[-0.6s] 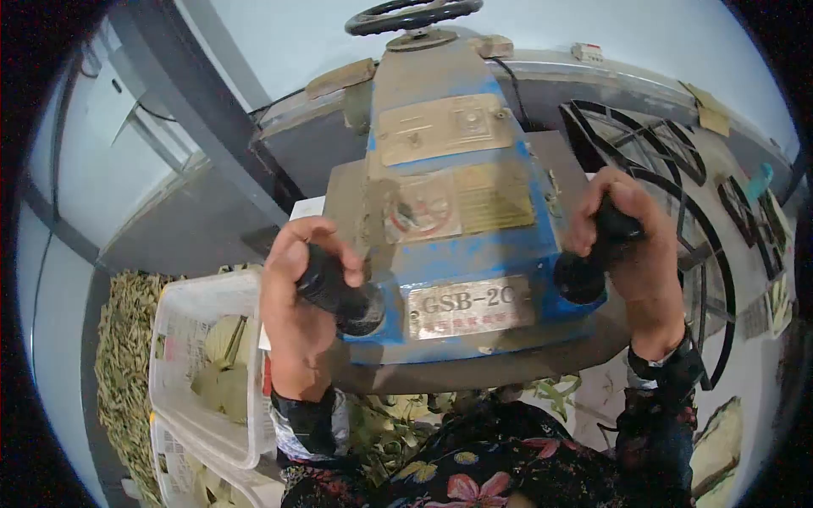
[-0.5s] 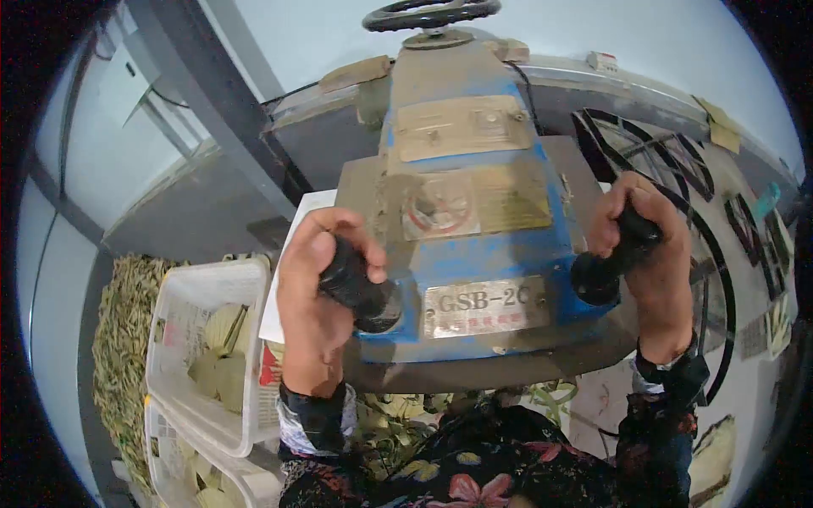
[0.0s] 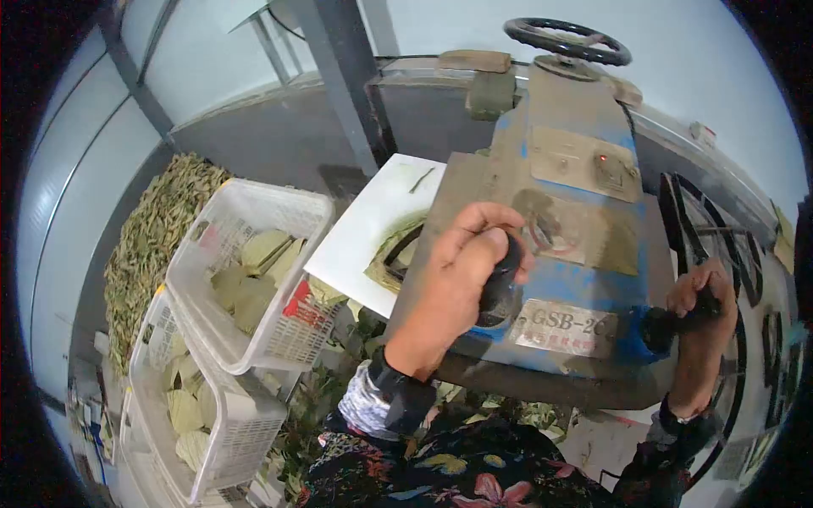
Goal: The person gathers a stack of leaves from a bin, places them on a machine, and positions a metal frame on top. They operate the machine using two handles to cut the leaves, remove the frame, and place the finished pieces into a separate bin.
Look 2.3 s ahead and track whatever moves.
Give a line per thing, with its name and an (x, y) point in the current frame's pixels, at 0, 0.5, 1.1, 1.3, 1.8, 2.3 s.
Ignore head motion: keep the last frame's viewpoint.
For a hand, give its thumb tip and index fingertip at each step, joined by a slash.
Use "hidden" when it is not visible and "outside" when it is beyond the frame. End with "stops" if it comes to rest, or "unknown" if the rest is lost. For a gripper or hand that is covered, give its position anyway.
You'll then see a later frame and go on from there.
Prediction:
blue cutting press swing head with two handles: (565, 248) (551, 246) (459, 195) (456, 172) (485, 130) (485, 130)
ring of pale green leaf offcuts: (387, 254) (387, 254) (387, 254) (387, 254) (515, 301) (425, 314)
left hand: (501, 234)/(518, 222) (507, 240)/(520, 238) (330, 145)/(337, 135) (439, 267)/(382, 199) (488, 363)/(514, 341) (387, 393)/(399, 370)
right hand: (719, 270)/(702, 283) (715, 271)/(697, 283) (557, 290)/(569, 249) (562, 320)/(592, 287) (628, 311)/(651, 311) (513, 400)/(509, 379)

